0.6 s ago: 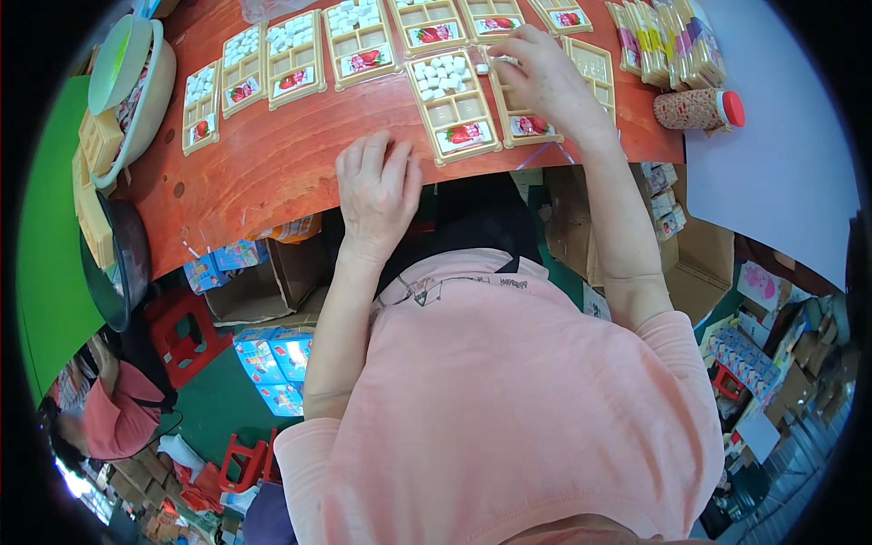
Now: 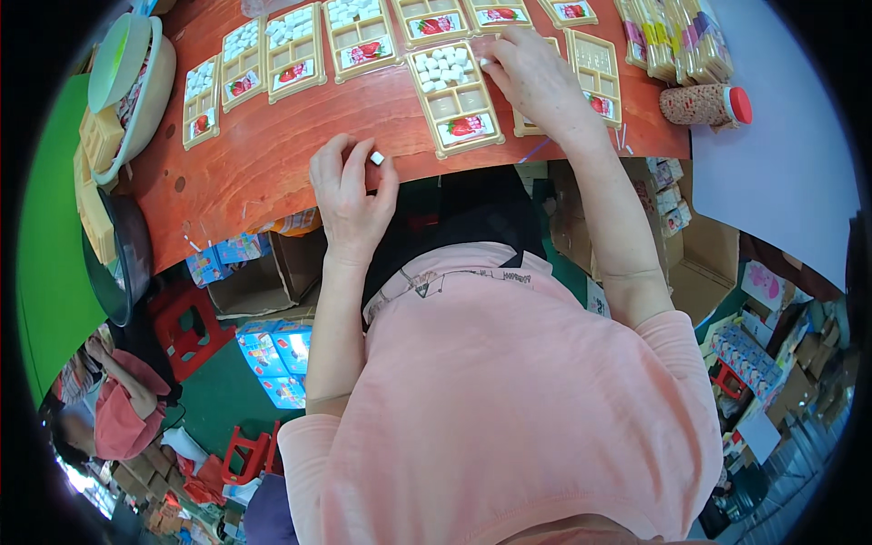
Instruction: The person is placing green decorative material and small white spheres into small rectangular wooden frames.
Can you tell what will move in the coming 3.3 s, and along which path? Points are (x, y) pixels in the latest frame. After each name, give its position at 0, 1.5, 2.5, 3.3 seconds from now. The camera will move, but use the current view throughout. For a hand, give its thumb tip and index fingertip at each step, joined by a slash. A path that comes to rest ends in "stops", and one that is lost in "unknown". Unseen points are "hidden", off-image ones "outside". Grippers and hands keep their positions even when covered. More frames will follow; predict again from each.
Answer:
small white candy piece: (484, 61) (475, 25) hidden hidden
left hand: (382, 158)/(373, 142) (494, 130)/(464, 79) (515, 153)/(480, 84) (498, 148)/(473, 96)
right hand: (485, 60)/(485, 44) (496, 31)/(471, 8) outside outside

